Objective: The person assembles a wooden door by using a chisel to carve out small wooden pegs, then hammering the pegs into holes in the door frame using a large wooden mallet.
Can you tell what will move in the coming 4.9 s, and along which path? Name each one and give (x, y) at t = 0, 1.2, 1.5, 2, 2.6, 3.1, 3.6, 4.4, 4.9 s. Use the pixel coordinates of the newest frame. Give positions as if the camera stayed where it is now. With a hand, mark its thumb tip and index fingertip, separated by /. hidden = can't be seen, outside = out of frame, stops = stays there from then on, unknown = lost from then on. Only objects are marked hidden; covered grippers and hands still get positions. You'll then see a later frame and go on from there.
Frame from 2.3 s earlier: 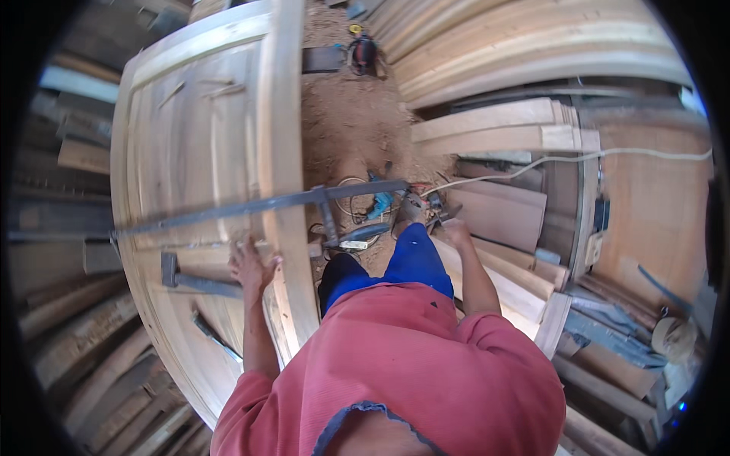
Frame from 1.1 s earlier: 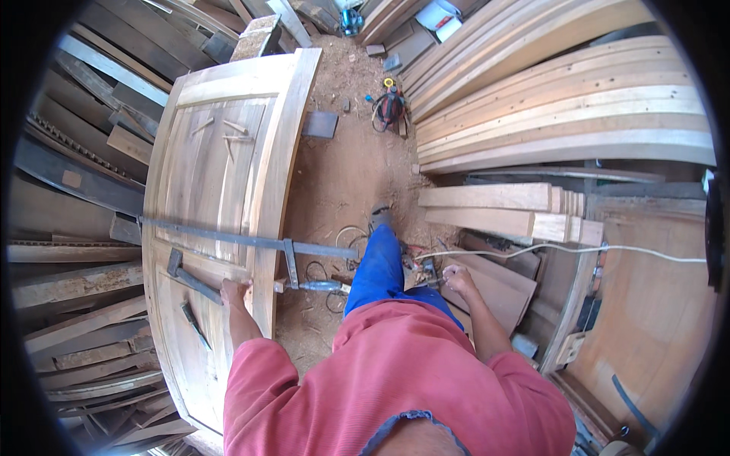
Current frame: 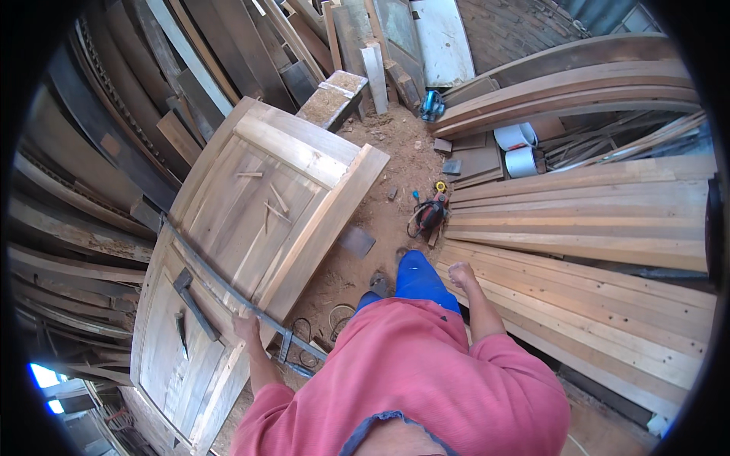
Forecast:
long brown wooden stick: hidden (360, 157) (360, 157) (360, 157) (380, 143) (377, 128) (342, 81) (244, 286) (236, 335)
short pale wooden peg: hidden hidden hidden hidden hidden (398, 150) (375, 108) (279, 215) (249, 256)
left hand: (249, 313)/(235, 312) (312, 137)/(308, 130) (314, 133)/(303, 135) (318, 134)/(314, 127) (314, 132)/(304, 135) (313, 139)/(307, 136) (327, 127)/(313, 123) (270, 281)/(272, 279) (255, 322)/(259, 322)
right hand: (451, 271)/(449, 276) (387, 182)/(387, 183) (366, 170)/(364, 170) (360, 167)/(359, 167) (378, 157)/(383, 154) (389, 139)/(390, 141) (362, 99)/(362, 104) (291, 224)/(283, 218) (302, 228)/(305, 225)

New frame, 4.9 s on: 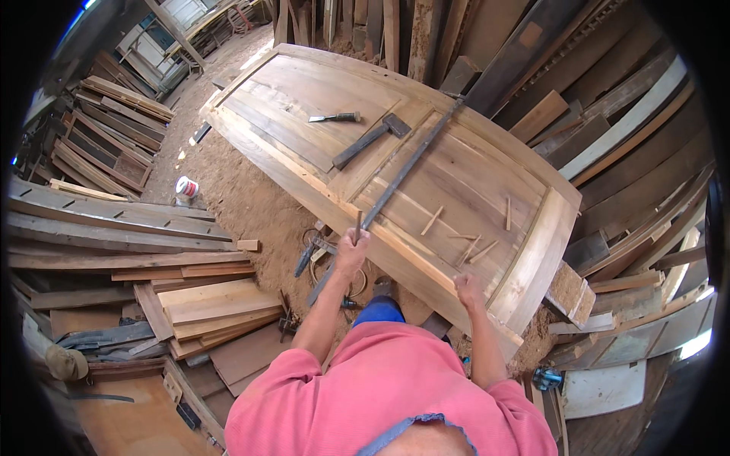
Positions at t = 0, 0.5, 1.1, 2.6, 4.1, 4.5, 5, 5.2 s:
steel chisel with dark handle: (336, 117) (336, 117) (339, 123) (467, 248) (502, 280) (524, 298) (468, 266) (478, 257)
long brown wooden stick: (357, 227) (341, 117) (344, 110) (496, 171) (453, 233) (464, 175) (446, 205) (431, 197)
left hand: (367, 232)/(367, 235) (343, 125)/(343, 128) (349, 118)/(349, 125) (473, 167)/(479, 188) (428, 242)/(427, 262) (441, 176)/(449, 187) (420, 220)/(423, 229) (410, 209)/(417, 218)
right hand: (457, 279)/(459, 280) (449, 301)/(460, 299) (452, 306)/(463, 306) (497, 210)/(484, 210) (528, 261)/(517, 257) (552, 279)/(548, 270) (463, 248)/(479, 253) (485, 227)/(498, 227)

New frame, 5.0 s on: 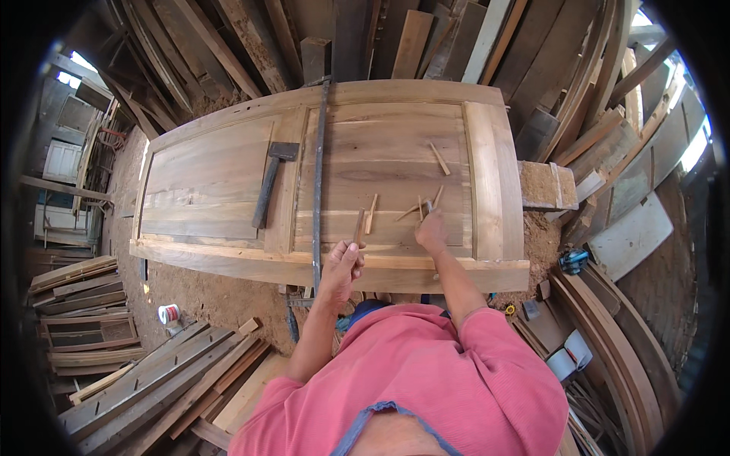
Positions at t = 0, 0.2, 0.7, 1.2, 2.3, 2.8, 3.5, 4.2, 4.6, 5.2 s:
steel chisel with dark handle: (431, 234) (435, 220) (387, 270) (439, 284) (371, 303) (447, 276) (407, 250) (364, 302) (421, 296) (372, 304)
long brown wooden stick: (357, 231) (343, 234) (359, 200) (381, 276) (363, 196) (366, 245) (379, 233) (363, 185) (373, 271) (366, 195)
left hand: (351, 244)/(361, 247) (336, 240)/(349, 241) (347, 201)/(365, 215) (371, 285)/(377, 301) (339, 218)/(359, 225) (350, 258)/(363, 276) (369, 251)/(370, 256) (343, 205)/(360, 215) (357, 276)/(370, 294) (342, 217)/(363, 224)
right hand: (416, 221)/(434, 213) (423, 188)/(436, 179) (384, 225)/(372, 226) (448, 246)/(438, 248) (357, 263)/(349, 268) (456, 225)/(445, 232) (381, 225)/(388, 226) (351, 254)/(341, 260) (427, 248)/(413, 251) (360, 251)/(351, 262)

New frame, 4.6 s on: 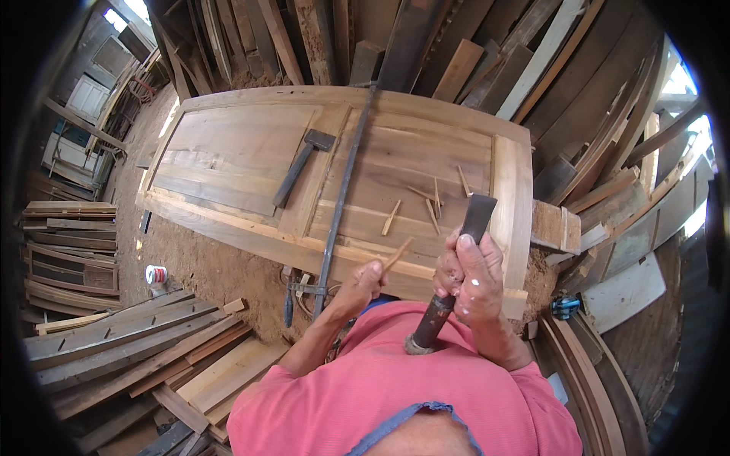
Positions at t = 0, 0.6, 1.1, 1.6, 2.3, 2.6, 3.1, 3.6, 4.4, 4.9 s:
steel chisel with dark handle: (449, 277) (396, 282) (435, 243) (424, 243) (413, 264) (390, 277) (473, 253) (453, 235) (422, 270) (392, 276)
long brown wooden stick: (395, 258) (408, 184) (403, 228) (395, 205) (373, 202) (390, 181) (389, 260) (410, 233) (401, 241) (400, 168)
left hand: (379, 259)/(386, 280) (384, 197)/(398, 210) (383, 225)/(401, 250) (385, 200)/(396, 212) (362, 205)/(377, 222) (377, 195)/(381, 194) (383, 275)/(381, 280) (395, 232)/(405, 255) (386, 239)/(387, 261) (375, 172)/(387, 193)
right hand: (464, 233)/(450, 235) (397, 229)/(386, 238) (425, 207)/(419, 206) (441, 195)/(428, 187) (423, 211)/(413, 213) (386, 222)/(376, 229) (480, 209)/(473, 213) (433, 208)/(435, 212) (430, 229)/(418, 235) (389, 221)/(379, 226)

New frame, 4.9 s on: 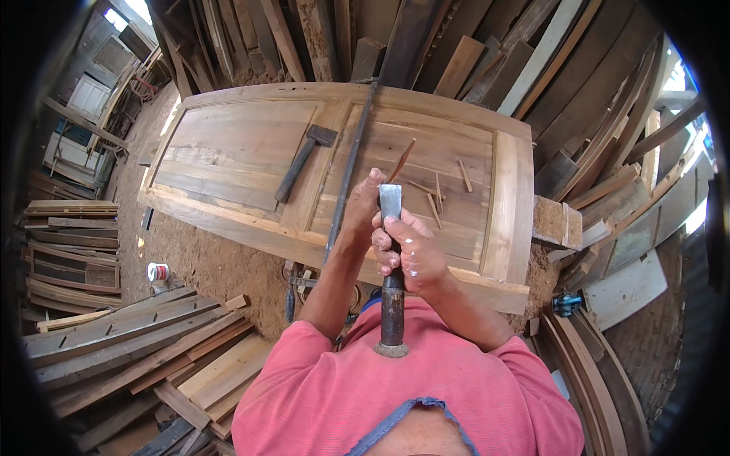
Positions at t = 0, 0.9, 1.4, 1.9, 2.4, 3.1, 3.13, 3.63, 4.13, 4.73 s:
steel chisel with dark handle: (392, 271) (442, 228) (396, 268) (402, 275) (484, 267) (406, 270) (425, 269) (433, 235) (388, 268) (440, 263)
long brown wooden stick: (399, 165) (408, 234) (398, 165) (404, 171) (397, 260) (389, 222) (399, 236) (405, 222) (391, 182) (377, 225)
left hand: (374, 169)/(387, 190) (400, 223)/(414, 249) (377, 180)/(391, 196) (383, 197)/(389, 206) (383, 272)/(381, 287) (371, 222)/(371, 246) (367, 234)/(369, 259) (394, 226)/(401, 241) (376, 195)/(383, 203) (375, 233)/(380, 241)
right hand: (389, 217)/(379, 222) (423, 195)/(421, 204) (396, 211)/(383, 210) (402, 225)/(389, 233) (516, 222)/(503, 224) (418, 218)/(406, 226) (433, 221)/(422, 227) (413, 202)/(414, 209) (388, 213)/(377, 217) (457, 211)/(448, 213)

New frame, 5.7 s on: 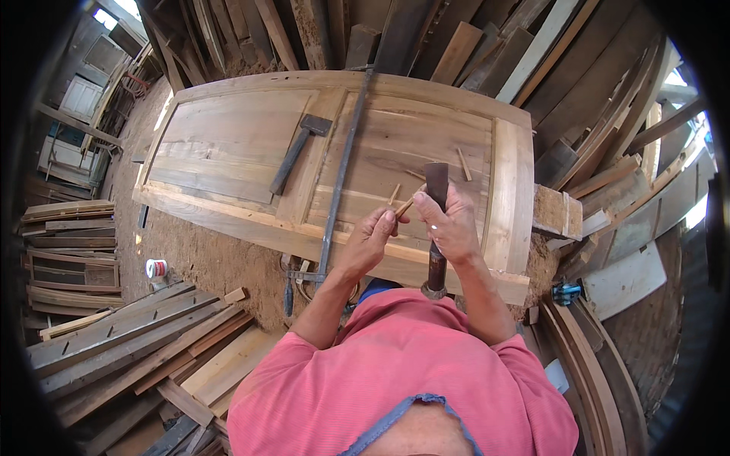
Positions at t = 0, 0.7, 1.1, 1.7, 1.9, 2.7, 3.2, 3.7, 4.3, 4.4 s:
steel chisel with dark handle: (437, 231) (386, 268) (391, 272) (443, 257) (400, 256) (387, 261) (439, 265) (425, 228) (388, 277) (387, 277)
long brown wooden stick: (406, 205) (397, 163) (389, 164) (385, 215) (390, 167) (391, 156) (390, 245) (392, 204) (388, 180) (384, 178)
left hand: (390, 212)/(404, 219) (375, 175)/(384, 185) (367, 187)/(383, 193) (371, 226)/(386, 243) (370, 173)/(388, 193) (372, 171)/(383, 187) (372, 242)/(377, 262) (377, 212)/(390, 226) (372, 191)/(380, 205) (369, 192)/(379, 207)
right hand: (425, 192)/(426, 197) (384, 211)/(372, 214) (381, 220)/(371, 226) (454, 206)/(444, 206) (402, 199)/(394, 201) (386, 205)/(375, 212) (451, 211)/(437, 215) (419, 183)/(415, 184) (380, 223)/(370, 227) (379, 225)/(369, 229)

